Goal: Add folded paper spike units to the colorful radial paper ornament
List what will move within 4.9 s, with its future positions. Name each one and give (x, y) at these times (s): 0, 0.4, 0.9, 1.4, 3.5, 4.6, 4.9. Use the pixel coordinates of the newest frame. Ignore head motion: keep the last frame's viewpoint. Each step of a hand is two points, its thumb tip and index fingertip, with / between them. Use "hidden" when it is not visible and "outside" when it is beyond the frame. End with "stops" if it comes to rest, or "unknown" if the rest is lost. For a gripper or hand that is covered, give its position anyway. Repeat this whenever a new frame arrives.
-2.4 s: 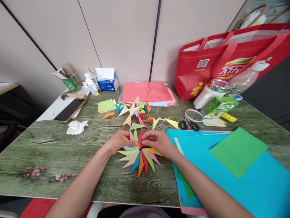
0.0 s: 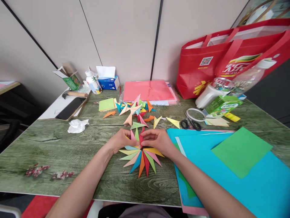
colorful radial paper ornament: (141, 152) (141, 152) (141, 151) (141, 153) (135, 146) stops
thin white tape roll: (196, 114) (196, 114) (196, 114) (196, 114) (196, 114) (156, 129) (151, 127)
left hand: (141, 145)/(139, 143) (140, 145)/(139, 143) (141, 144)/(138, 143) (142, 143)/(133, 144) (124, 123)/(125, 123) (77, 107)/(70, 105) (80, 104)/(73, 105)
right hand: (141, 145)/(141, 137) (140, 145)/(141, 137) (140, 145)/(143, 134) (140, 146)/(143, 138) (174, 131)/(166, 126) (157, 119)/(154, 117) (153, 122)/(150, 120)

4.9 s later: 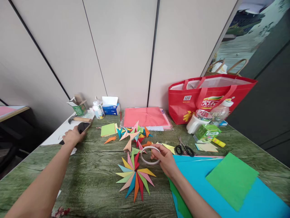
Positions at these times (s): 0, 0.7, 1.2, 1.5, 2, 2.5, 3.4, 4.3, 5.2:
thin white tape roll: (150, 155) (152, 159) (146, 152) (143, 147) (138, 140) (140, 143) (137, 143) (155, 153) (139, 143)
black-handled scissors: (183, 148) (183, 148) (183, 148) (180, 145) (182, 147) (177, 137) (171, 139) (170, 145) (163, 152)
left hand: (88, 130)/(82, 130) (144, 151)/(146, 156) (141, 153)/(141, 151) (136, 150)/(134, 149) (134, 148)/(133, 149) (131, 145)/(129, 149) (136, 149)/(131, 152) (146, 159)/(143, 162) (132, 146)/(133, 153)
right hand: (153, 150)/(150, 148) (152, 154)/(149, 152) (154, 152)/(151, 150) (183, 145)/(183, 141) (187, 148)/(192, 150) (181, 138)/(183, 137) (171, 146)/(173, 143) (160, 148)/(163, 137) (164, 156)/(157, 145)

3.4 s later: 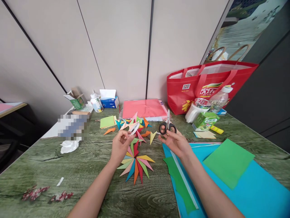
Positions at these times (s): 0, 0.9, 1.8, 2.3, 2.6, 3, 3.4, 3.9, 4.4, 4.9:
thin white tape roll: (135, 130) (152, 139) (136, 129) (145, 134) (147, 135) (148, 135) (149, 140) (150, 143) (150, 141) (143, 138)
black-handled scissors: (168, 125) (167, 132) (160, 136) (150, 151) (150, 150) (150, 150) (150, 150) (151, 153) (152, 151) (167, 140)
left hand: (134, 136)/(128, 140) (143, 144)/(141, 148) (130, 133)/(130, 139) (136, 137)/(138, 141) (137, 138)/(138, 142) (138, 139)/(138, 143) (138, 140)/(139, 143) (140, 143)/(139, 146) (138, 140)/(138, 144) (129, 133)/(132, 135)
right hand: (168, 132)/(170, 129) (158, 135)/(161, 125) (161, 141)/(154, 132) (153, 156)/(144, 155) (150, 156)/(144, 154) (147, 154)/(146, 155) (147, 156)/(147, 157) (150, 160)/(144, 155) (153, 158)/(145, 153) (156, 150)/(159, 139)

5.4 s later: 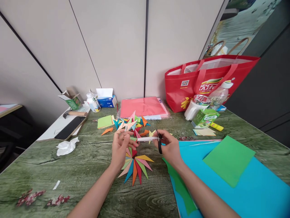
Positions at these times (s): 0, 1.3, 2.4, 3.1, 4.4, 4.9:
thin white tape roll: (148, 139) (148, 143) (145, 141) (141, 145) (142, 148) (147, 136)
black-handled scissors: (159, 141) (157, 144) (150, 151) (150, 152) (155, 146) (162, 143)
left hand: (130, 135)/(126, 132) (144, 150)/(136, 128) (140, 147)/(131, 127) (139, 146)/(134, 128) (139, 145)/(124, 121) (139, 144)/(127, 122)
right hand: (154, 140)/(153, 135) (151, 144)/(151, 134) (148, 159)/(145, 157) (146, 158)/(146, 159) (148, 148)/(147, 144) (151, 141)/(153, 135)

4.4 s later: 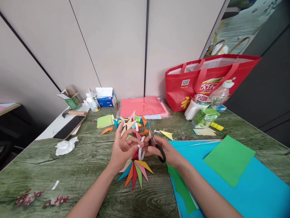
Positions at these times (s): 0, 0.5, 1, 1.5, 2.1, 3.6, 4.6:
thin white tape roll: (142, 148) (147, 136) (137, 148) (139, 147) (139, 146) (178, 124) (179, 124)
black-handled scissors: (155, 146) (162, 143) (156, 155) (150, 157) (148, 157) (181, 125) (185, 126)
small cut piece of white tape: hidden hidden hidden hidden hidden (140, 148) (142, 154)
left hand: (139, 145)/(124, 121) (139, 144)/(127, 122) (133, 139)/(120, 121) (134, 140)/(120, 120) (135, 141)/(121, 121) (134, 140)/(130, 124) (140, 144)/(136, 127)
right hand: (148, 148)/(147, 144) (151, 141)/(153, 135) (158, 159)/(146, 161) (149, 155)/(143, 166) (146, 155)/(144, 165) (180, 130)/(185, 124) (142, 150)/(143, 155)

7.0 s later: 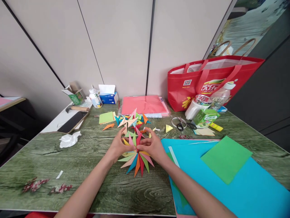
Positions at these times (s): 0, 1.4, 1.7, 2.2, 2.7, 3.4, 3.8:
right hand: (137, 148)/(144, 130) (141, 144)/(141, 142) (140, 144)/(141, 142) (138, 145)/(142, 140) (139, 144)/(140, 145) (142, 148)/(143, 151) (140, 147)/(142, 148)

